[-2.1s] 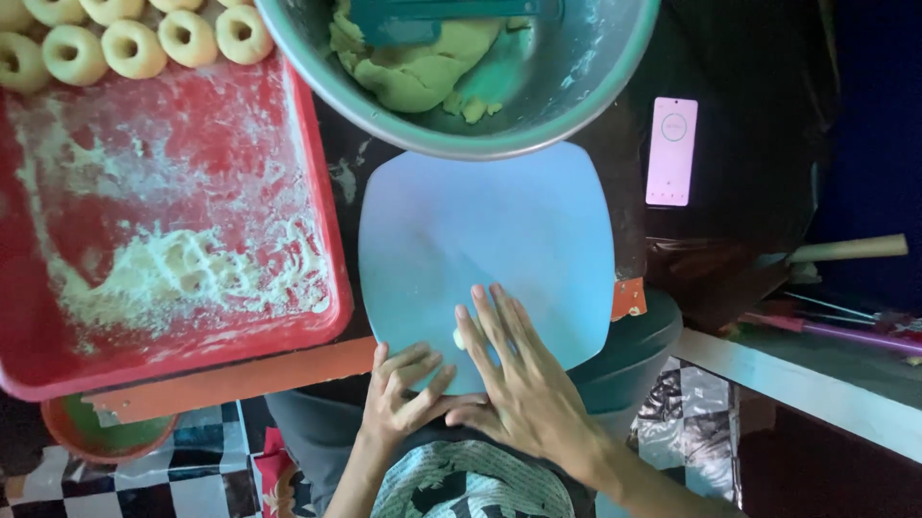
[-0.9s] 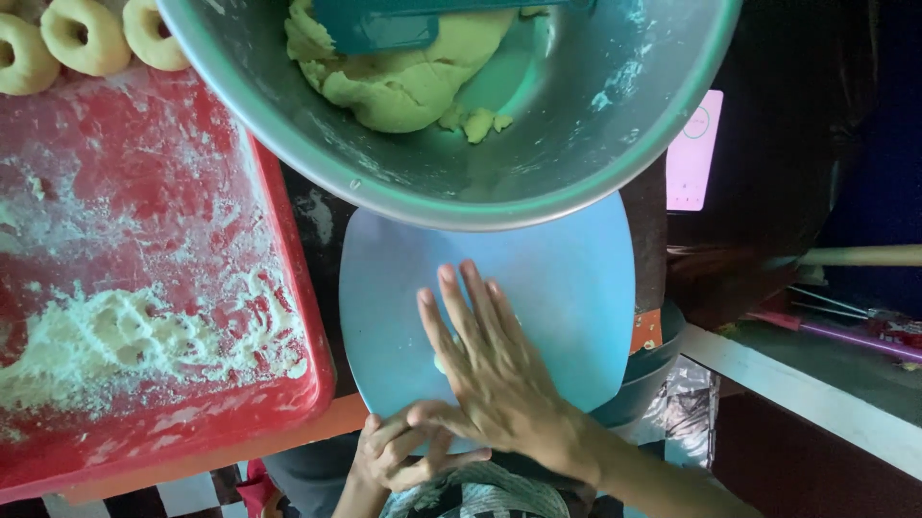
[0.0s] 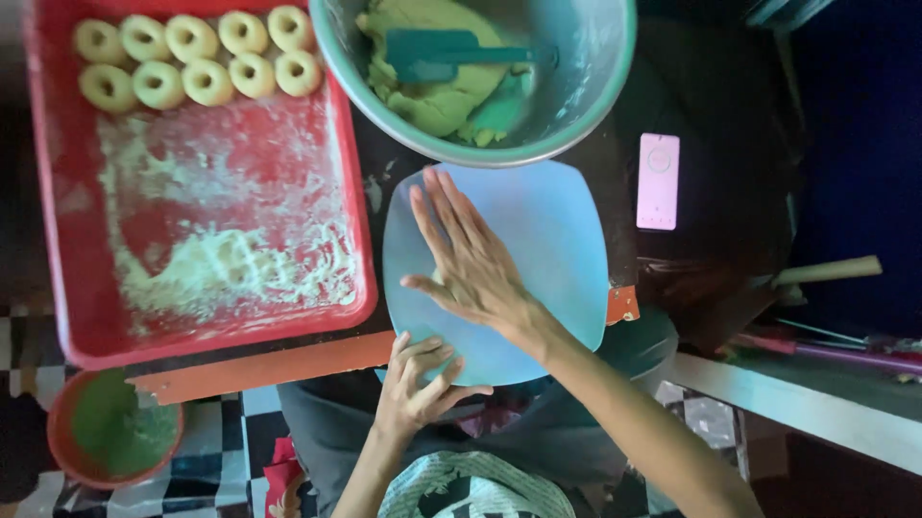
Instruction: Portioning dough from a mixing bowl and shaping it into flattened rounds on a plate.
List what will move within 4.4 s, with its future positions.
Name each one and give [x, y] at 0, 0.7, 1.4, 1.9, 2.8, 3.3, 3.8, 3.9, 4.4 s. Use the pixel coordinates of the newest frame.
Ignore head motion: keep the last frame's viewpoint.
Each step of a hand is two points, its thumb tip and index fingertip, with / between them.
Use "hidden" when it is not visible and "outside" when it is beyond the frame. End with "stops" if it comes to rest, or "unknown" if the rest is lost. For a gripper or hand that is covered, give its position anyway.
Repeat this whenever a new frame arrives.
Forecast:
small pale yellow dough roll: hidden [497, 348] [486, 317] [454, 260] [477, 291] [494, 351] [485, 330] [479, 315] [448, 256]
right hand: [400, 287]/[413, 191] [472, 442]/[477, 346] [443, 404]/[462, 307] [412, 307]/[423, 216] [426, 346]/[440, 256] [491, 445]/[479, 353] [464, 417]/[467, 325] [453, 393]/[458, 304] [398, 297]/[402, 213]

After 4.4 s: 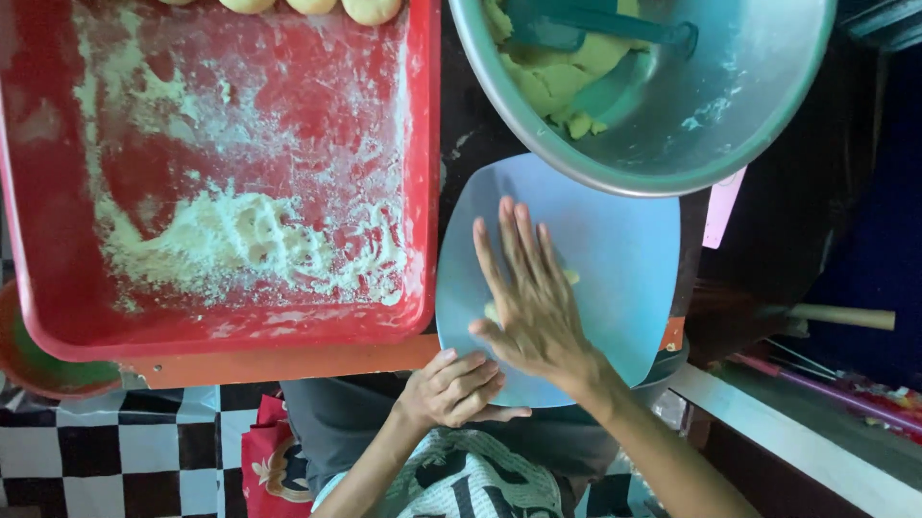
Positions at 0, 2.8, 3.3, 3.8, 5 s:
small pale yellow dough roll: [532, 294] [545, 331] [556, 378] [563, 408] [531, 280]
left hand: [529, 413]/[498, 379] outside [535, 437]/[504, 422] [509, 406]/[493, 401] [495, 395]/[488, 382]
right hand: [468, 333]/[479, 223] [506, 345]/[515, 265] [513, 410]/[527, 328] [533, 487]/[538, 403] [460, 309]/[474, 207]

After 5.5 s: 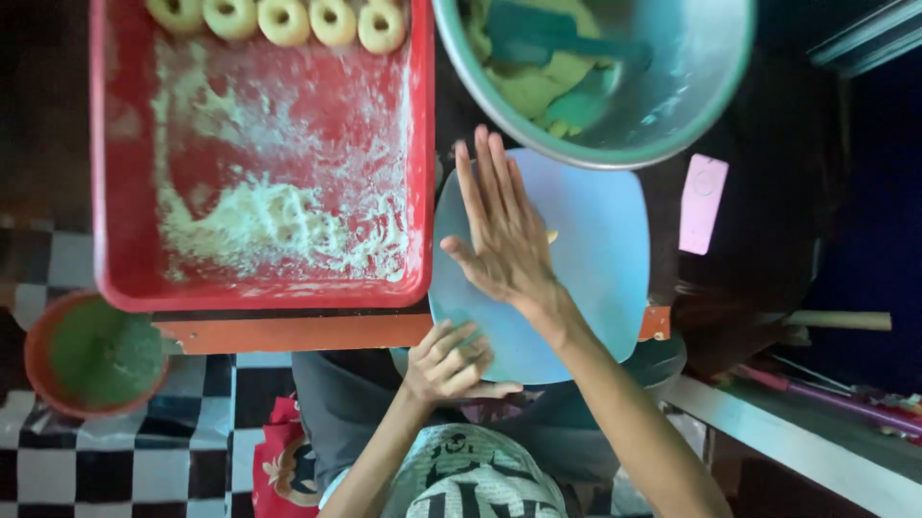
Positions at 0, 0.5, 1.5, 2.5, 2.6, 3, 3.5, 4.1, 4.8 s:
small pale yellow dough roll: [514, 248] [535, 324] [535, 335] [507, 239] [514, 254] [533, 311] [548, 370] [537, 335] [511, 243]
left hand: [499, 358]/[490, 357] [512, 382]/[474, 364] [509, 382]/[485, 374] [521, 391]/[480, 367] [505, 375]/[486, 367] [509, 381]/[489, 364] [517, 387]/[488, 372] [512, 381]/[484, 374] [521, 389]/[480, 370]
right hand: [437, 253]/[459, 149] [483, 366]/[494, 283] [500, 394]/[510, 308] [450, 218]/[459, 127] [450, 245]/[470, 142] [479, 351]/[492, 258] [517, 464]/[522, 362] [502, 391]/[508, 309] [459, 255]/[470, 169]

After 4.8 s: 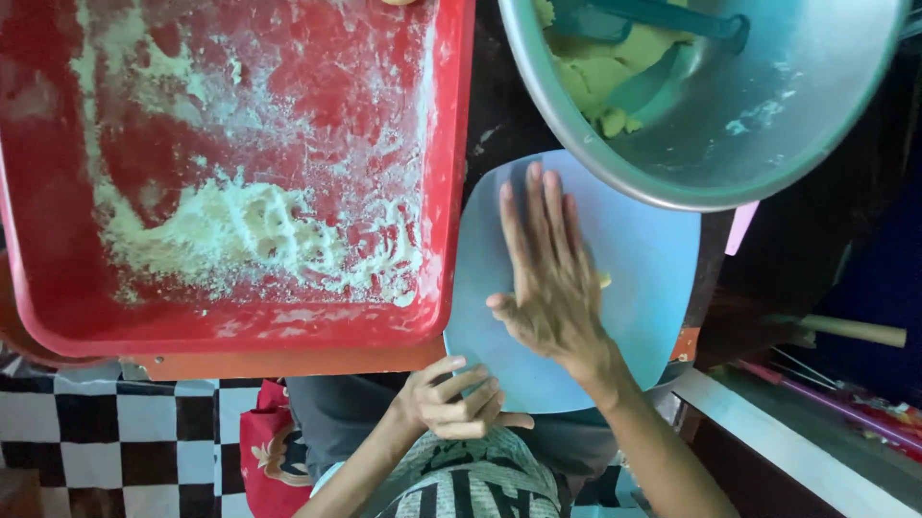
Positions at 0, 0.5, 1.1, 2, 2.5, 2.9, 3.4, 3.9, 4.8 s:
small pale yellow dough roll: [552, 295] [554, 286] [565, 366] [569, 418] [550, 335] [543, 287] [548, 295] [570, 369] [573, 395]
left hand: [534, 422]/[492, 405] [532, 416]/[492, 398] [519, 410]/[500, 395] [528, 423]/[495, 409] [525, 406]/[498, 397] [512, 394]/[495, 396] [532, 402]/[496, 391] [524, 419]/[502, 391] [519, 412]/[493, 396]
right hand: [488, 306]/[506, 189] [479, 273]/[503, 149] [503, 405]/[516, 306] outside/[531, 404] [498, 376]/[488, 280] [472, 298]/[478, 177] [470, 296]/[490, 164] [507, 410]/[507, 309] [512, 455]/[529, 358]

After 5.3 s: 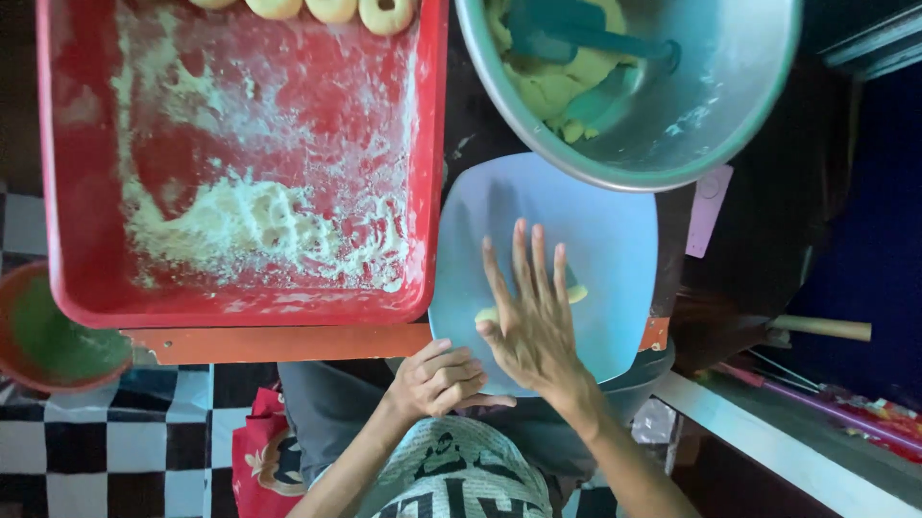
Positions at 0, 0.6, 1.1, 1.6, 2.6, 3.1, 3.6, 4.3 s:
small pale yellow dough roll: [532, 305] [521, 254] [529, 275] [541, 341] [539, 363] [531, 289] [526, 256] [536, 325]
right hand: [476, 333]/[484, 241] [457, 245]/[463, 139] [459, 258]/[473, 156] [477, 362]/[491, 279] [487, 413]/[493, 326] [473, 299]/[483, 195] [465, 228]/[470, 133] [472, 343]/[469, 249]

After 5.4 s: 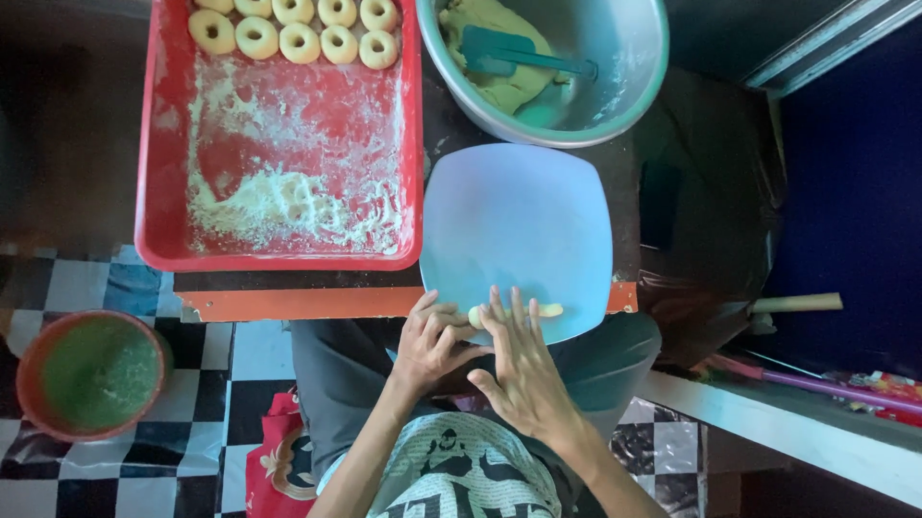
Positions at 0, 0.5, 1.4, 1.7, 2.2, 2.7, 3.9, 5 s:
small pale yellow dough roll: [516, 314] [503, 269] [495, 217] [506, 254] [514, 310] [514, 314] [485, 202] [514, 299]
right hand: [470, 378]/[478, 305] [462, 293]/[469, 234] [435, 216]/[448, 139] [447, 270]/[449, 201] [474, 368]/[479, 296] [481, 381]/[482, 306] [427, 191]/[434, 119] [467, 364]/[474, 281]

